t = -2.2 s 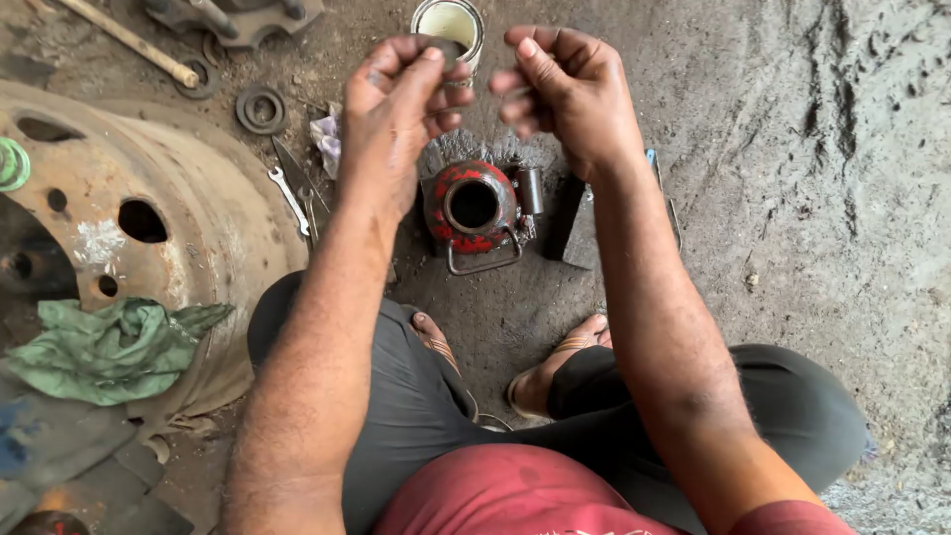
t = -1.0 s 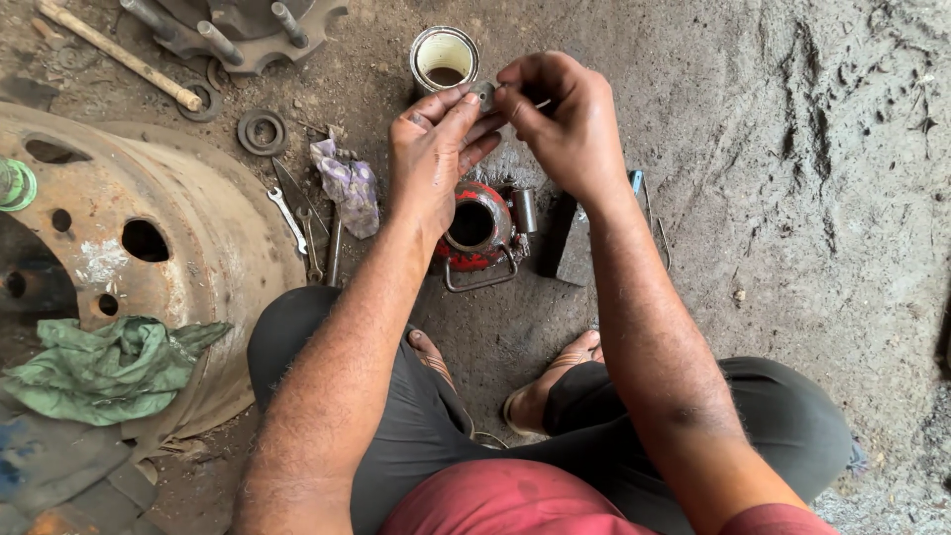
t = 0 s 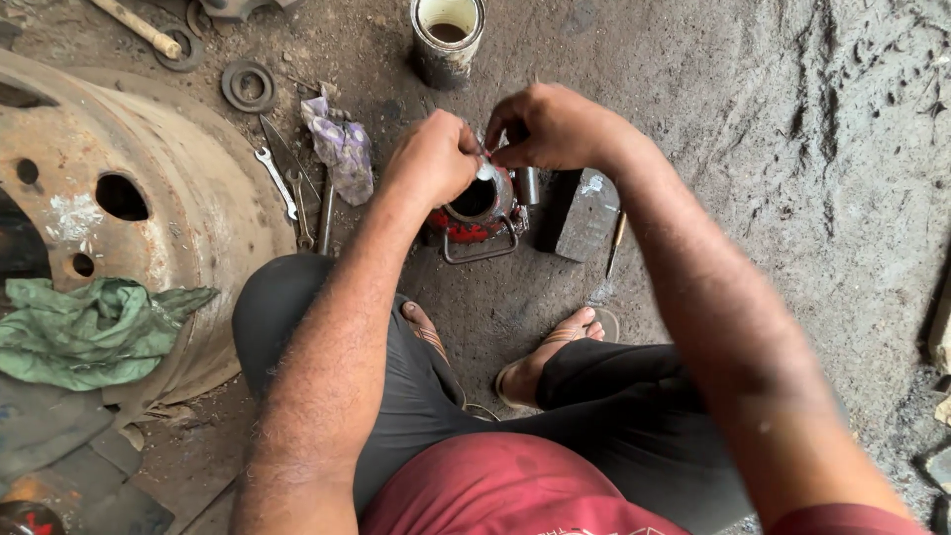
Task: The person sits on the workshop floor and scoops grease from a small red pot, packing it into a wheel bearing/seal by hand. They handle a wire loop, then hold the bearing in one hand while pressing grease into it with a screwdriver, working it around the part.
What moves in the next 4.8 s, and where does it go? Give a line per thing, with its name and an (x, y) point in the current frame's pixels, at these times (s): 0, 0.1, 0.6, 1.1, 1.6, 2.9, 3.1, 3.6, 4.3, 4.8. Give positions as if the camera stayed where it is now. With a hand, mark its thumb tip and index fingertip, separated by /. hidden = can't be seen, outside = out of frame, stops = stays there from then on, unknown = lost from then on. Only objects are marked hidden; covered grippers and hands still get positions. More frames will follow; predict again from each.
small round metal washer: (484, 169) (488, 168) (505, 160) (461, 197) hidden hidden (438, 156) hidden hidden (432, 144)
left hand: (476, 168)/(472, 158) (470, 160)/(470, 150) (486, 151)/(484, 156) (425, 138)/(408, 133) (427, 140)/(401, 144) (445, 152)/(429, 156) (436, 143)/(432, 142) (413, 134)/(407, 139) (414, 134)/(403, 142) (427, 132)/(422, 131)
right hand: (498, 165)/(492, 148) (495, 168)/(486, 145) (511, 183)/(506, 145) (472, 220)/(471, 187) (467, 208)/(461, 187) (453, 172)/(443, 137) (445, 175)/(442, 131) (468, 210)/(474, 199) (483, 176)/(460, 154) (461, 156)/(449, 111)

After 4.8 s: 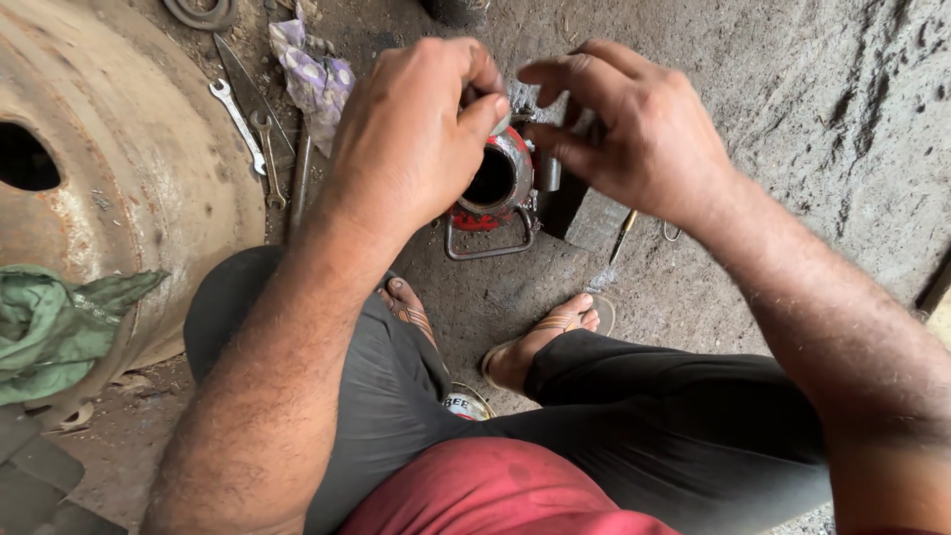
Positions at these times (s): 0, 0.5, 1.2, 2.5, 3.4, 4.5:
left hand: (496, 102)/(487, 98) (511, 107)/(497, 55) (547, 321)/(542, 282) (540, 359)/(544, 328) (536, 366)/(541, 336) (523, 385)/(530, 346)
right hand: (534, 141)/(531, 77) (513, 160)/(518, 104) (604, 190)/(598, 162) (542, 181)/(539, 141) (538, 178)/(528, 136) (492, 205)/(485, 156)

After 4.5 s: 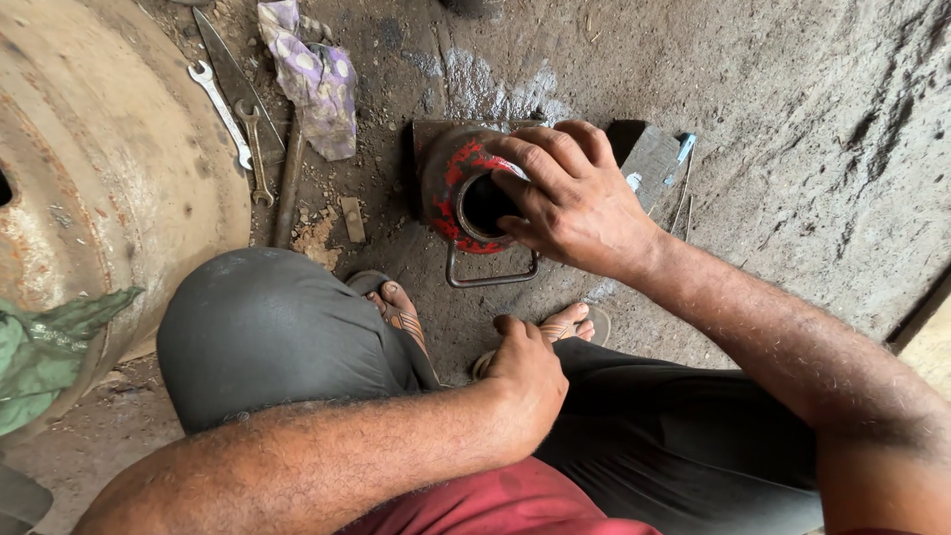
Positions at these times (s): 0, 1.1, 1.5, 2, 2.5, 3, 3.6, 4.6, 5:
left hand: (528, 406)/(534, 364) (534, 373)/(532, 351) (531, 380)/(537, 359) (534, 389)/(533, 363) (536, 376)/(536, 353) (641, 316)/(629, 302) (653, 294)/(642, 310) (641, 325)/(645, 327) (638, 354)/(647, 362)
right hand: (504, 226)/(499, 177) (698, 232)/(698, 226) (684, 244)/(683, 240) (647, 209)/(648, 202) (661, 210)/(657, 210) (691, 293)/(686, 282) (745, 236)/(741, 235) (739, 237)/(739, 234) (721, 192)/(700, 201)

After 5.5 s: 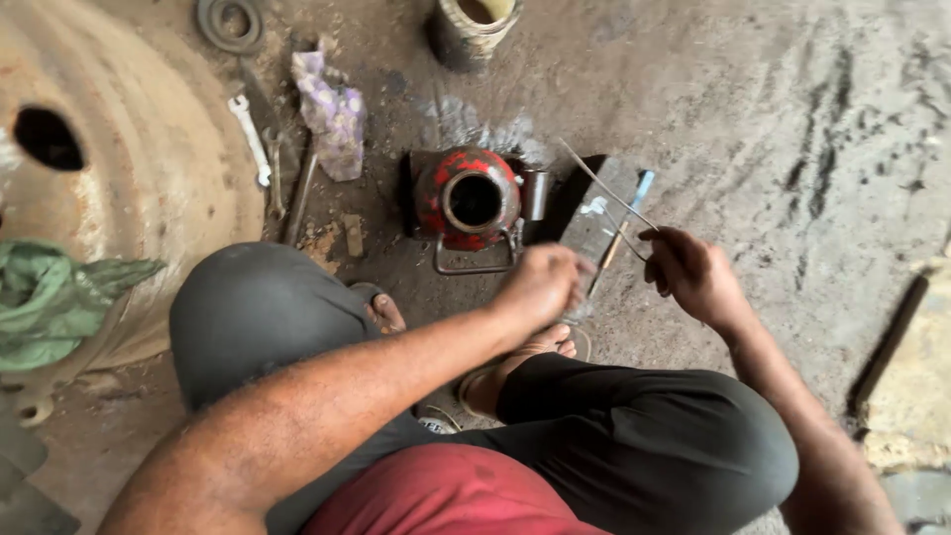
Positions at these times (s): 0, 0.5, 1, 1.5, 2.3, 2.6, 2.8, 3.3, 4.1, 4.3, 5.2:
U-shaped bent wire: (617, 205) (633, 242) (727, 269) (610, 203) (538, 221) (507, 221) (517, 195) (482, 217) (515, 217) (500, 216) hidden
left hand: (573, 266)/(589, 274) (581, 156)/(602, 188) (460, 23)/(482, 54) (493, 198)/(491, 169) (465, 184)/(444, 175) (463, 153)/(440, 151) (463, 157)/(437, 160) (499, 382)/(495, 368) (487, 400)/(489, 391) (482, 400)/(487, 387) (417, 182)/(418, 178)
right hand: (656, 245)/(643, 237) (693, 273)/(656, 247) (755, 248)/(726, 249) (639, 195)/(648, 183) (585, 228)/(573, 188) (548, 229)/(536, 200) (562, 201)/(559, 176) (510, 243)/(499, 219) (527, 244)/(527, 231) (523, 240)/(519, 225) (501, 218)/(499, 206)

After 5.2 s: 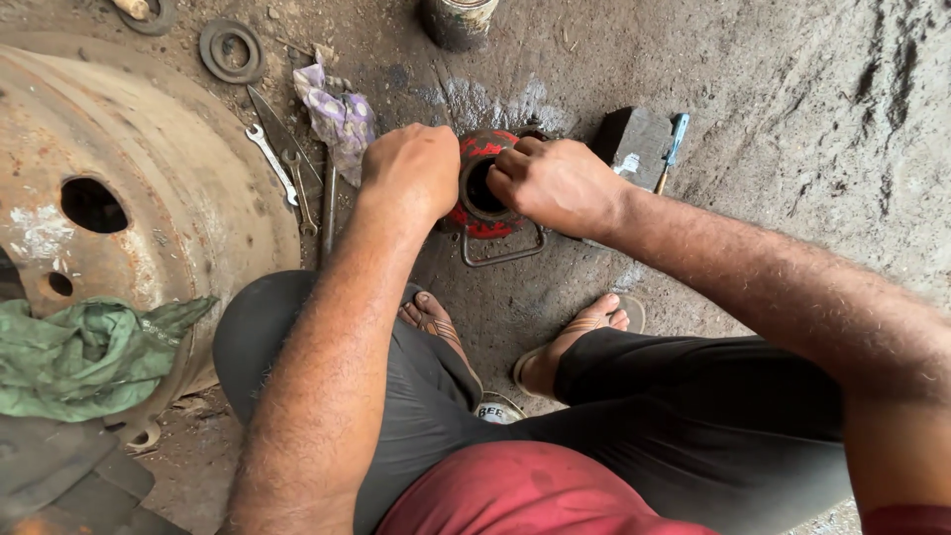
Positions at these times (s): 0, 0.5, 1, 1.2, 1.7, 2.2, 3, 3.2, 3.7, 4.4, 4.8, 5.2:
left hand: (431, 171)/(432, 167) (434, 174)/(434, 164) (445, 182)/(433, 169) (453, 180)/(434, 165) (457, 179)/(436, 166) (458, 177)/(434, 166) (463, 179)/(440, 164) (463, 180)/(442, 165) (461, 180)/(439, 162) (459, 183)/(439, 170) (446, 181)/(437, 166) (442, 178)/(428, 169)

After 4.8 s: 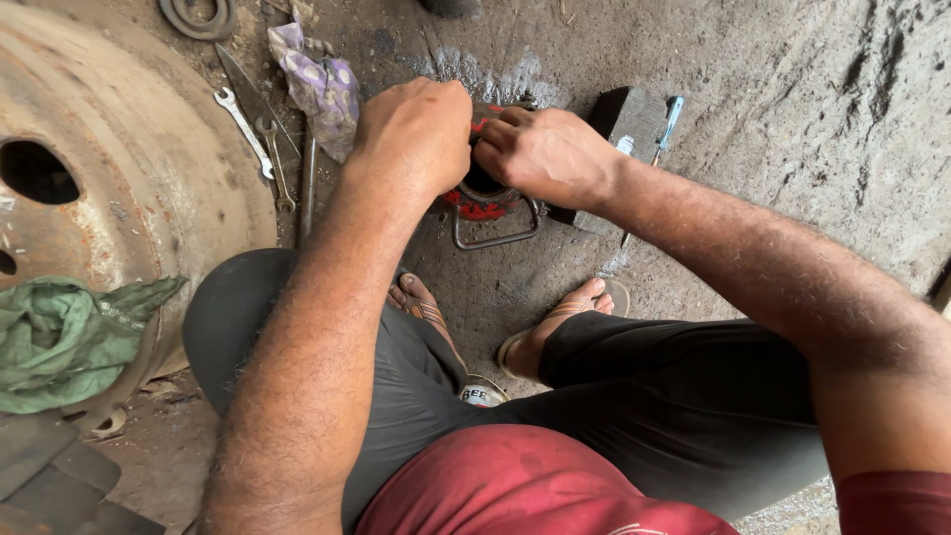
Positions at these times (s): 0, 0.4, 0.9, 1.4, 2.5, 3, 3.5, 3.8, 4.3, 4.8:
left hand: (448, 151)/(439, 133) (444, 147)/(429, 136) (451, 124)/(424, 119) (452, 128)/(426, 117) (458, 132)/(430, 120) (460, 131)/(430, 119) (459, 133)/(430, 121) (459, 134)/(429, 122) (461, 141)/(426, 134) (462, 101)/(434, 124)
right hand: (506, 162)/(504, 153) (508, 162)/(505, 149) (507, 161)/(501, 150) (501, 161)/(490, 154) (504, 170)/(488, 156) (498, 168)/(484, 160) (503, 167)/(499, 154) (496, 157)/(478, 142) (496, 154)/(478, 141) (544, 145)/(545, 134)

